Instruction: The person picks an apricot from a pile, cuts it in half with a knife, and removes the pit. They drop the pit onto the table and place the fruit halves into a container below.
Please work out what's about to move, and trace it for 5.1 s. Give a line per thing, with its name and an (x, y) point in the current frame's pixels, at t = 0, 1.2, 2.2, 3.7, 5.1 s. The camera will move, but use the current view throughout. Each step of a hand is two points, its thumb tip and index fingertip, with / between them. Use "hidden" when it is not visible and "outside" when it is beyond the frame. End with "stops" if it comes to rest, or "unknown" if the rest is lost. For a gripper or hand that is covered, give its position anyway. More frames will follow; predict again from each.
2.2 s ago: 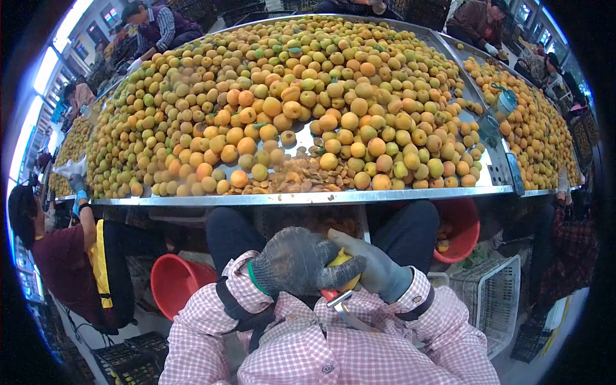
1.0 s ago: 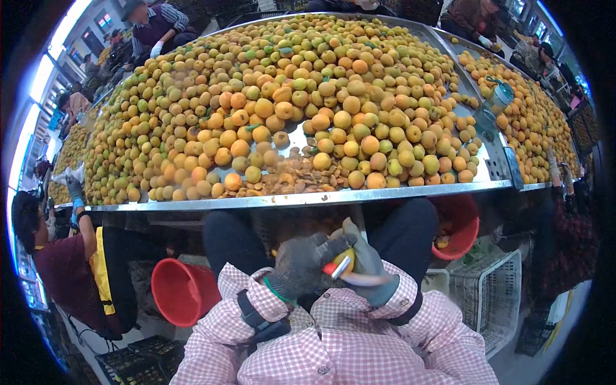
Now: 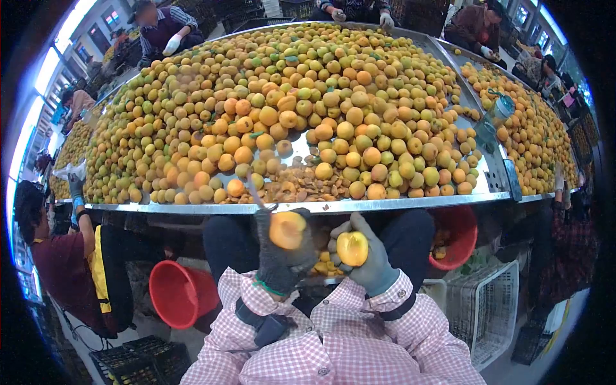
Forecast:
curved knife with red handle: (264, 212) (283, 243) (269, 249) (253, 244) (252, 244)
yellow apricot half: (352, 248) (314, 300) hidden (320, 292) (317, 291)
left hand: (255, 215)/(302, 227) (312, 242)/(314, 243) (301, 178)/(317, 174) (260, 233)/(281, 242) (275, 244)/(283, 250)
right hand: (360, 220)/(338, 234) (309, 294)/(296, 279) (313, 299)/(315, 290) (304, 307)/(307, 279) (297, 302)/(305, 280)

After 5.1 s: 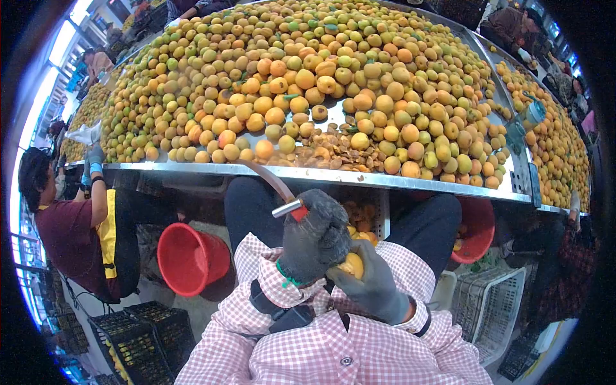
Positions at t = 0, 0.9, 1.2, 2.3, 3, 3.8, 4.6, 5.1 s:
curved knife with red handle: (294, 207) (310, 195) (322, 238) (309, 226) (289, 212) (299, 204) (269, 181) (322, 220)
yellow apricot half: (351, 266) (352, 258) (362, 270) (365, 254) (355, 262) (361, 270) (357, 237) (375, 218)
left hand: (322, 209)/(327, 216) (341, 201)/(348, 206) (356, 248)/(361, 247) (358, 227)/(355, 226) (328, 209)/(324, 219) (333, 212)/(336, 222) (296, 178)/(299, 181) (341, 233)/(335, 224)
right hand: (329, 277)/(340, 253) (332, 268)/(335, 248) (332, 281)/(341, 248) (345, 264)/(350, 238) (333, 274)/(341, 243) (332, 278)/(341, 244) (348, 241)/(351, 216) (384, 219)/(377, 198)

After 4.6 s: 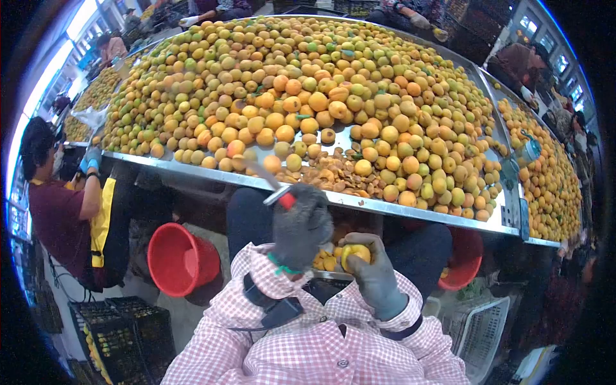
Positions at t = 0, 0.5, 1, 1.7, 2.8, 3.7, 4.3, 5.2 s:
curved knife with red handle: (284, 196) (325, 238) (326, 230) (303, 223) (304, 219) (305, 198) (254, 204) (245, 201)
yellow apricot half: (356, 256) (375, 240) (367, 256) (345, 279) (351, 279) (353, 263) (334, 255) (343, 241)
left hand: (309, 196)/(311, 199) (342, 251)/(336, 242) (355, 250)/(347, 238) (340, 229)/(332, 242) (332, 220)/(335, 225) (329, 193)/(332, 198) (268, 198)/(274, 203) (257, 197)/(262, 202)
right hand: (349, 259)/(353, 236) (383, 242)/(378, 222) (366, 263)/(365, 235) (334, 291)/(336, 265) (331, 287)/(343, 261) (341, 268)/(348, 251) (327, 239)/(329, 243) (336, 237)/(337, 233)

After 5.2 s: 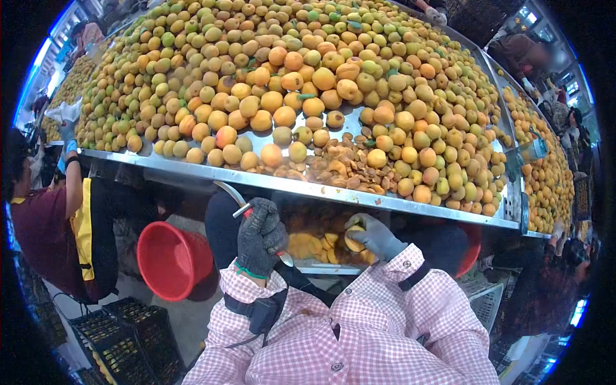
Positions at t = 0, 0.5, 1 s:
curved knife with red handle: (246, 211) (242, 207) (262, 204)
left hand: (261, 205)/(268, 210) (257, 201)/(263, 206) (284, 202)/(282, 205)
right hand: (347, 237)/(347, 230) (335, 252)/(339, 249) (311, 251)/(300, 244)

